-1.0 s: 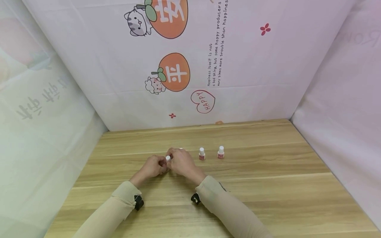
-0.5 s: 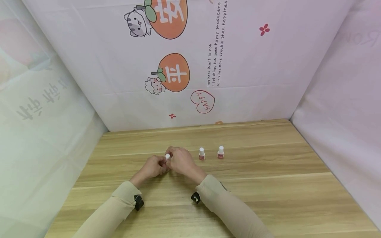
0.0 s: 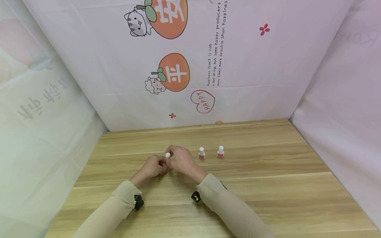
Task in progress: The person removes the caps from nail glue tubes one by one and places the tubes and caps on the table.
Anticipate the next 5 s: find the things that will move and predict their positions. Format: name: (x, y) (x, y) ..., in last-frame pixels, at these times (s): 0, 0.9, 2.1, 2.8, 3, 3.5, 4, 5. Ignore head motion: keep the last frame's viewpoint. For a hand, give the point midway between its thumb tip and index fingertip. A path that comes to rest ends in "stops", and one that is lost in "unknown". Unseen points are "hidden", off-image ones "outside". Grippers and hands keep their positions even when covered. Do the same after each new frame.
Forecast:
small nail glue bottle with pink label: (167, 165) (169, 165) (156, 161) (151, 159) stops
white glue cap with brush: (168, 156) (170, 152) (170, 156) (168, 158) (166, 157) (162, 157) (158, 158) (158, 158)
left hand: (171, 167) (171, 168) (159, 164) (155, 162) (154, 162) (153, 161) (152, 163) (149, 168)
right hand: (171, 157) (173, 153) (173, 157) (169, 158) (167, 157) (164, 157) stops

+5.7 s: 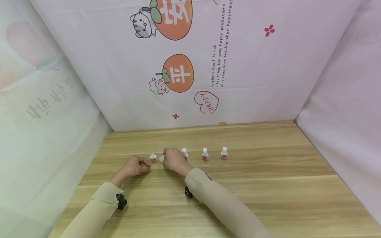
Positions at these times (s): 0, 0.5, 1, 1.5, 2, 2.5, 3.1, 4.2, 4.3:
left hand: (153, 169) (154, 169) (155, 170) (159, 170) (163, 170) (167, 171) (171, 170) (177, 169) (177, 169)
right hand: (167, 157) (169, 160) (170, 163) (174, 164) (177, 165) (181, 165) (184, 164) (192, 155) (191, 154)

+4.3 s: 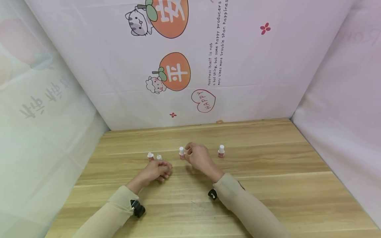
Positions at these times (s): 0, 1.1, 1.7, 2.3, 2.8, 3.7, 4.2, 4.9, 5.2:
small nail glue bottle with pink label: (182, 155) (182, 155) (182, 158) (179, 162) stops
white glue cap with brush: (182, 149) (181, 150) (181, 151) (179, 156) stops
left hand: (175, 167) (177, 167) (177, 166) (179, 165) (180, 165) stops
right hand: (188, 153) (185, 150) (184, 154) (182, 157) stops

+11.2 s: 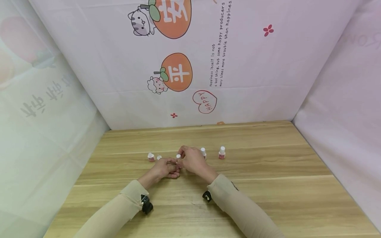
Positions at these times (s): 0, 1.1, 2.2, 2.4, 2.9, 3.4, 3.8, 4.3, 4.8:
left hand: (182, 166) (182, 166) (183, 166) (183, 166) (183, 166) (182, 166) (181, 166) (178, 167) (174, 168)

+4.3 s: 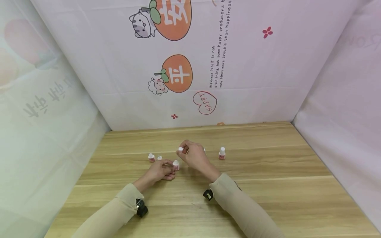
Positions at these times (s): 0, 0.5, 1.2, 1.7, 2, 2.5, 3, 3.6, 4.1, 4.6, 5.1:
small nail glue bottle with pink label: (176, 165) (172, 166) (167, 166) (163, 165) stops
white glue cap with brush: (180, 150) (180, 151) (179, 154) (177, 157) (176, 158) (176, 160) (173, 161) (169, 162) stops
left hand: (178, 167) (174, 168) (169, 169) (165, 168) (164, 167) stops
right hand: (182, 151) (181, 152) (180, 155) (180, 157) (178, 157) (178, 160) (175, 162) (172, 163) (172, 164) stops

